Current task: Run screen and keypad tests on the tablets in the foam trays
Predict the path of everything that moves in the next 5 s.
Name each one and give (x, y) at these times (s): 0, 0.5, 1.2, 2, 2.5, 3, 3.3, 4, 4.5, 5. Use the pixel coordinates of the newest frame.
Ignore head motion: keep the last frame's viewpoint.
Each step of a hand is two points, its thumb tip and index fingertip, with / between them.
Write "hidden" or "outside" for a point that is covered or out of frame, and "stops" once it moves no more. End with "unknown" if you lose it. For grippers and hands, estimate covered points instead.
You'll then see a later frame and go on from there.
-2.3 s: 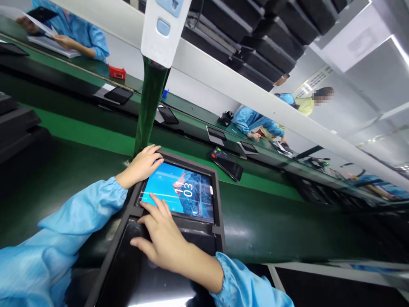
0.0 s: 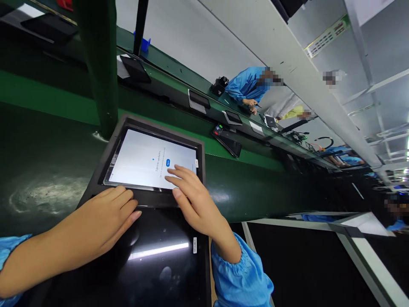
tablet with dark screen: (144, 256) (144, 256) (134, 257) (138, 254) stops
left hand: (138, 214)/(136, 216) (109, 213)/(131, 199) (80, 233)/(101, 216) (93, 184)/(109, 173) unknown
right hand: (173, 191)/(161, 179) (177, 216)/(165, 212) (187, 229)/(173, 216) (175, 218)/(165, 212) (180, 211)/(169, 203) (211, 199)/(200, 188) (184, 214)/(173, 203) (184, 207)/(175, 199) (202, 203)/(193, 195) (202, 206)/(193, 198)

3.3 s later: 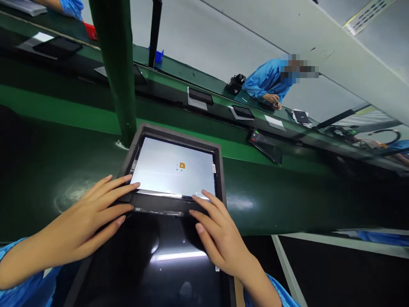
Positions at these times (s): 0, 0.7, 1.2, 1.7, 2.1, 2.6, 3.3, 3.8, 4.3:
right hand: (202, 226)/(190, 213) (201, 218)/(192, 208) (221, 215)/(211, 205) (221, 217)/(211, 208) (216, 226)/(205, 216) unknown

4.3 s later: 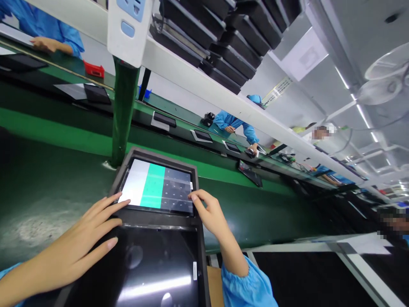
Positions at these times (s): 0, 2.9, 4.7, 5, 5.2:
right hand: (190, 196)/(186, 202) (170, 203)/(162, 204) unknown

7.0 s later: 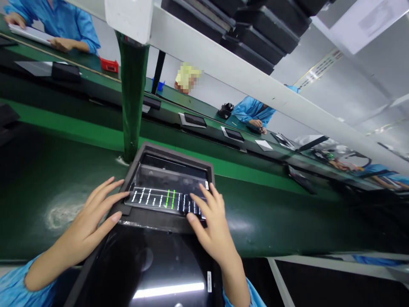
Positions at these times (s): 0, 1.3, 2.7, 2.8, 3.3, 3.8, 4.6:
tablet with dark screen: (157, 269) (157, 269) (157, 269) (157, 269) (153, 275) (154, 282) (159, 289)
left hand: (117, 211)/(128, 195) (112, 212)/(118, 187) (121, 231)/(129, 226) (124, 230)/(130, 225) (119, 243)/(131, 227) (103, 258)/(124, 235) (98, 262)/(121, 242)
right hand: (191, 214)/(189, 199) (213, 191)/(207, 184) (168, 247)/(174, 233) (168, 243)/(175, 236) (182, 237)/(180, 242) (197, 262)/(189, 244) (241, 251)/(217, 243)

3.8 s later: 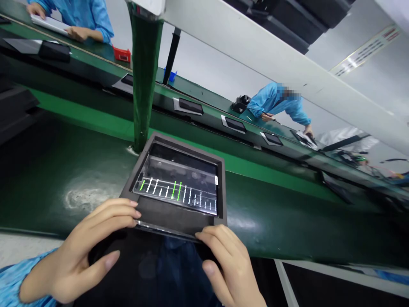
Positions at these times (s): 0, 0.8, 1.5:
tablet with dark screen: (160, 271) (165, 278) (164, 278)
right hand: (205, 258)/(197, 238) (254, 252)/(227, 241) (255, 255)/(228, 243)

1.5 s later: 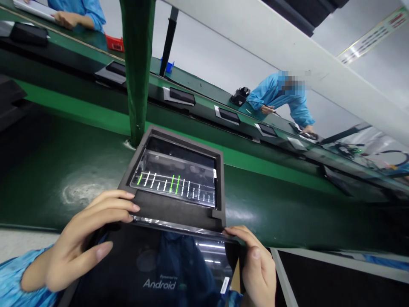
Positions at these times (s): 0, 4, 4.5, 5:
black foam tray: (171, 211) hidden (125, 220) hidden
tablet with dark screen: (163, 269) (134, 232) (108, 210) hidden
right hand: (253, 245)/(226, 233) (169, 181)/(185, 203) (170, 164)/(177, 169) outside

